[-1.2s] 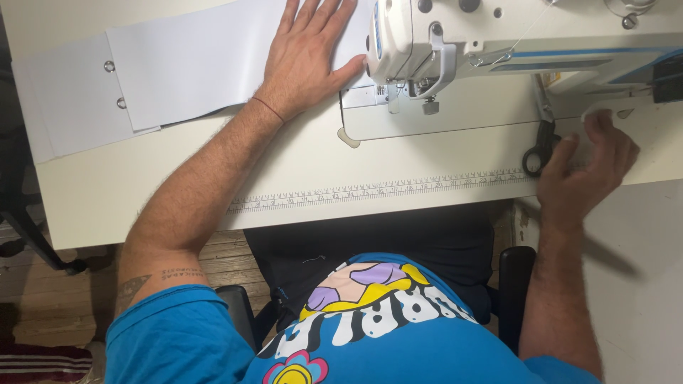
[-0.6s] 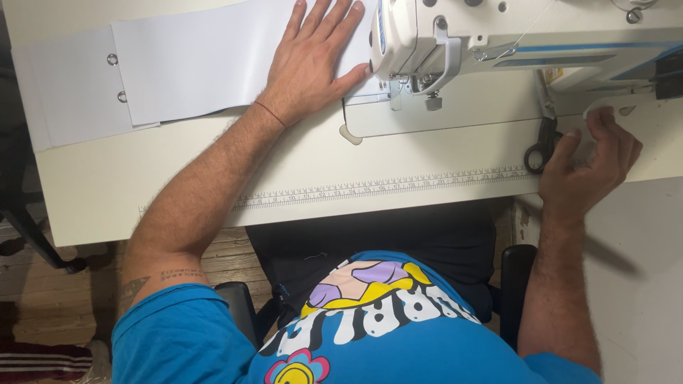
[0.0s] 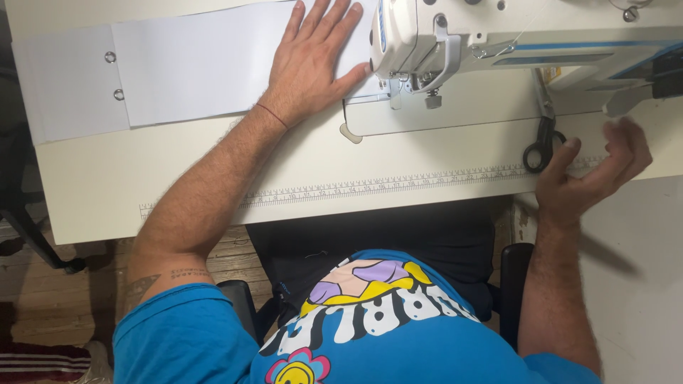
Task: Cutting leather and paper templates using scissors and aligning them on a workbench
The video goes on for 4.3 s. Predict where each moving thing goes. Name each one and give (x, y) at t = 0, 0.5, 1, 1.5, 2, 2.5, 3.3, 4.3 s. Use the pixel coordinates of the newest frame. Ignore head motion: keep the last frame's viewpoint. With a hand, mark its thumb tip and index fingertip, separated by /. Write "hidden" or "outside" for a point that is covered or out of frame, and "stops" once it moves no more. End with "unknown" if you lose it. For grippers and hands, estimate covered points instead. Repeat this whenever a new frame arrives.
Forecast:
black-handled scissors: (546, 117) (541, 125) (511, 152) (383, 205) (363, 154) (347, 135) (344, 146) (344, 141)
white leather panel with metal eyelets: (192, 66) (187, 78) (191, 84) (187, 88) (193, 108) (191, 121) (177, 123) (175, 126)
left hand: (370, 65)/(358, 5) (359, 57)/(338, 1) (350, 47)/outside (337, 38)/outside (318, 51)/(270, 50) (307, 68)/(259, 102) (298, 50)/(299, 58) (311, 65)/(304, 62)
right hand: (581, 138)/(604, 124) (533, 159)/(550, 148) (503, 187)/(516, 181) (405, 243)/(396, 255) (378, 162)/(360, 193) (357, 136)/(346, 176) (354, 156)/(348, 194) (355, 150)/(351, 186)

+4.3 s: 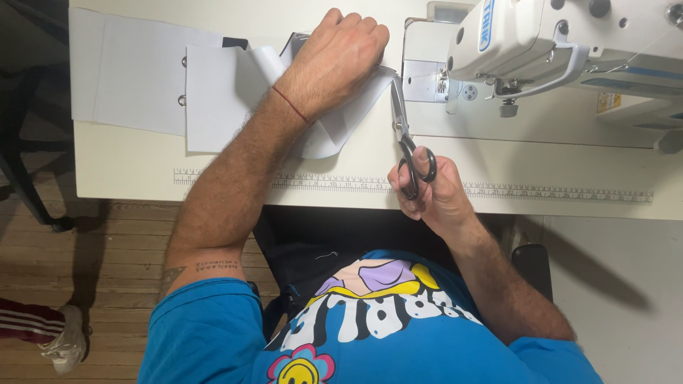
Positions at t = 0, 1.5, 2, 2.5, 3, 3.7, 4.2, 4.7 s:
black-handled scissors: (404, 140) (522, 181) (516, 167) (515, 161) (511, 156) (513, 153) (561, 151) (599, 164)
white leather panel with metal eyelets: (226, 96) (259, 147) (250, 138) (249, 137) (252, 136) (254, 133) (270, 144) (280, 155)
left hand: (375, 58)/(369, 53) (435, 134)/(427, 137) (434, 128)/(426, 136) (434, 123)/(427, 134) (436, 121)/(429, 133) (440, 123)/(429, 129) (362, 93)/(366, 43) (238, 176)/(188, 140)
right hand: (419, 150)/(404, 186) (546, 223)/(562, 217) (549, 207)/(591, 187) (554, 198)/(592, 179) (550, 194)/(569, 190) (551, 189)/(557, 191) (574, 190)/(578, 182) (538, 213)/(560, 195)

